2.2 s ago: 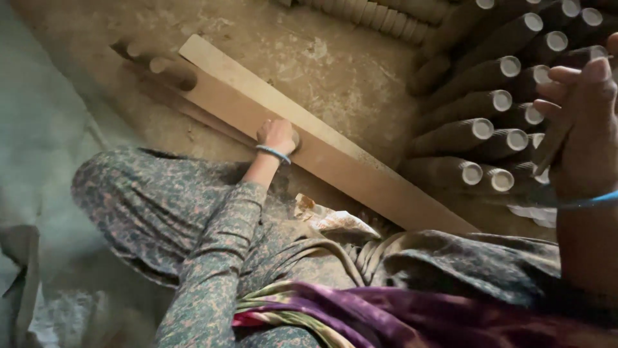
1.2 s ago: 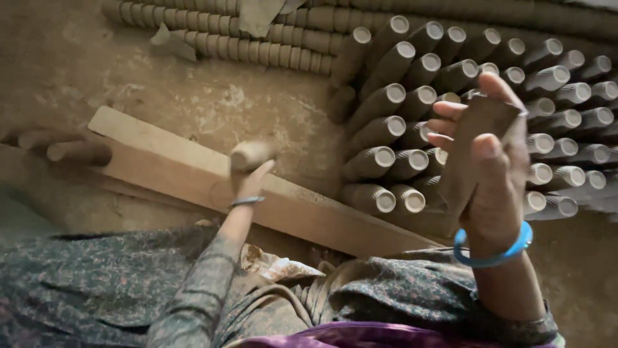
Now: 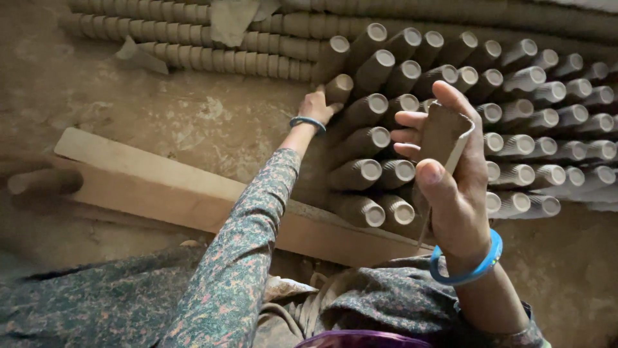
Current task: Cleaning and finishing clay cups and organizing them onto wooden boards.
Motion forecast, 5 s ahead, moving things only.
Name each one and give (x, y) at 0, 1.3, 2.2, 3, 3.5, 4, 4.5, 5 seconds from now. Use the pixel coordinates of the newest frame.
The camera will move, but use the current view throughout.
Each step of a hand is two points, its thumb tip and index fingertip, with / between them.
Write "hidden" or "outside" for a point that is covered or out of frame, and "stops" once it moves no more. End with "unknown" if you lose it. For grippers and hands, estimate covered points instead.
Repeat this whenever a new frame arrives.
flat grey sanding piece: (442, 155) (430, 167) (430, 169) (334, 192) (319, 157) (306, 205) (317, 172) (332, 169)
short stack of clay cups: (338, 90) (353, 82) stops
small ribbed clay cup: (19, 184) (48, 177) (199, 194) (275, 197) (312, 211) (304, 209) (283, 186) (315, 239)
small ribbed clay cup: hidden (71, 176) (210, 194) (224, 205) (240, 218) stops
left hand: (341, 106)/(322, 92) (89, 164)/(23, 180) (211, 184)/(210, 179) (266, 160)/(282, 157) (310, 168)/(318, 177) (288, 156)/(296, 155) (275, 144)/(285, 154) (304, 180)/(309, 187)
right hand: (426, 166)/(443, 94) (432, 139)/(413, 122) (412, 160)/(432, 106) (309, 200)/(343, 136) (296, 165)/(312, 126) (344, 151)/(309, 148) (297, 178)/(328, 122) (319, 152)/(313, 137)

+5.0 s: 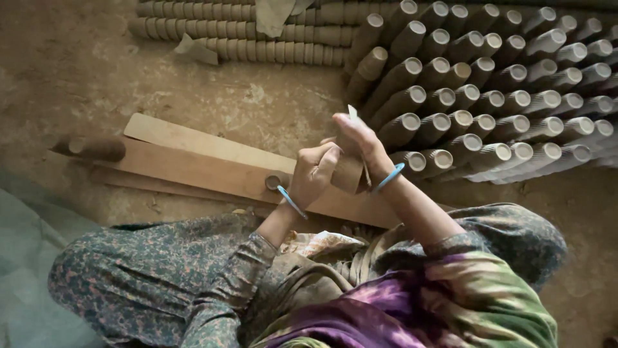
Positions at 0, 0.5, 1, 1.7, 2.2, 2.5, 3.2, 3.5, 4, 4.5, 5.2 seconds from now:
flat grey sanding piece: (357, 140) (346, 163) (355, 124) (367, 110) (372, 111) (376, 104) (367, 111) (372, 109) (363, 106) (444, 74) (469, 84)
small ribbed clay cup: (347, 172) (313, 123) (338, 155) (336, 145) (341, 142) (345, 152) (338, 145) (338, 147) (343, 154) (330, 156) (329, 116)
left hand: (332, 147)/(337, 156) (296, 120)/(291, 103) (334, 140)/(335, 122) (342, 156)/(341, 130) (350, 160)/(336, 127) (349, 166)/(338, 132) (345, 159)/(332, 126) (347, 161)/(334, 127) (338, 164)/(342, 132) (313, 136)/(339, 144) (334, 127)/(323, 115)
right hand: (344, 122)/(337, 114) (355, 122)/(320, 123) (336, 123)/(372, 87) (359, 104)/(374, 91) (367, 109)/(372, 101) (369, 98)/(369, 99) (361, 104)/(364, 98) (362, 104)/(368, 103) (351, 100)/(373, 101) (424, 53)/(451, 38) (478, 54)/(488, 28)

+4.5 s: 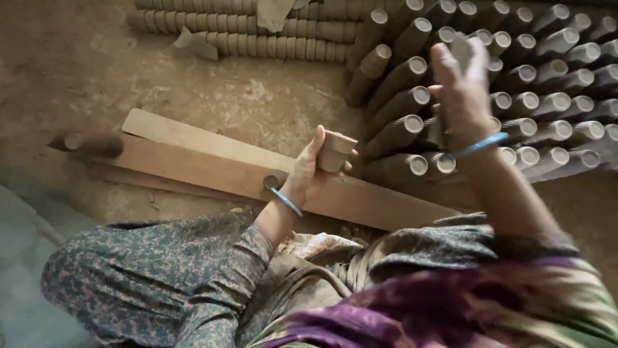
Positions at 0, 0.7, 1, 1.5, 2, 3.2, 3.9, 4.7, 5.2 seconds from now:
flat grey sanding piece: (456, 72) (486, 84) (481, 74) (474, 83) (480, 114) (468, 87) (447, 99) (361, 130) (353, 108)
small ribbed clay cup: (335, 152) (331, 109) (339, 108) (353, 104) stops
small ribbed clay cup: (75, 142) hidden hidden hidden hidden (139, 151) (249, 155) (299, 130) (345, 144)
dark nested clay cups: (101, 145) (101, 145) (101, 145) (101, 145) hidden (153, 153) (254, 161) (249, 155) (249, 155)
left hand: (317, 130)/(342, 139) (334, 121)/(325, 109) (333, 117)/(333, 114) (302, 93)/(303, 85) (110, 131)/(73, 113) (148, 151)/(135, 142) (252, 158)/(246, 156) (299, 126)/(307, 131) (337, 132)/(344, 144)
right hand: (438, 49)/(465, 36) (502, 52)/(508, 26) (493, 48)/(505, 17) (473, 64)/(494, 29) (485, 79)/(469, 74) (443, 74)/(475, 47) (425, 89)/(456, 59) (341, 146)/(368, 90) (334, 114)/(356, 76)

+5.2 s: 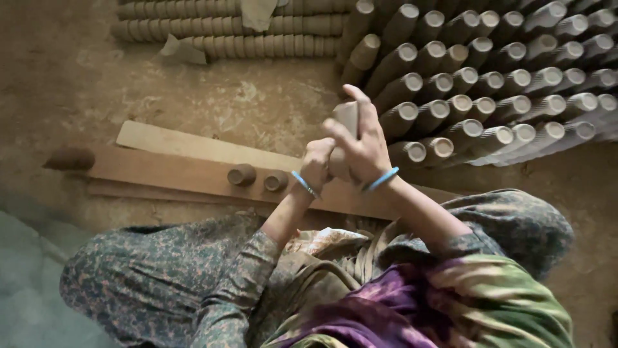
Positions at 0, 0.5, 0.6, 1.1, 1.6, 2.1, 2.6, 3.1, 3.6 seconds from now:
flat grey sanding piece: (346, 121) (314, 164) (333, 141) (351, 132) (355, 124) (328, 145) (346, 179) (311, 172) (336, 192)
small ribbed clay cup: (341, 162) (337, 161) (336, 161) (331, 159) (344, 175) (340, 169) (334, 162) (332, 164) (331, 167)
left hand: (334, 143)/(343, 155) (355, 157)/(350, 137) (356, 154)/(351, 138) (322, 138)/(334, 136) (337, 152)/(345, 164) (303, 156)/(316, 127) (318, 140)/(334, 146) (284, 171)/(309, 133) (314, 141)/(330, 152)
right hand: (327, 129)/(346, 87) (291, 194)/(294, 138) (309, 155)/(326, 105) (338, 131)/(363, 92) (335, 119)/(350, 94) (302, 164)/(316, 111) (358, 125)/(341, 128) (300, 194)/(289, 143) (357, 130)/(334, 130)

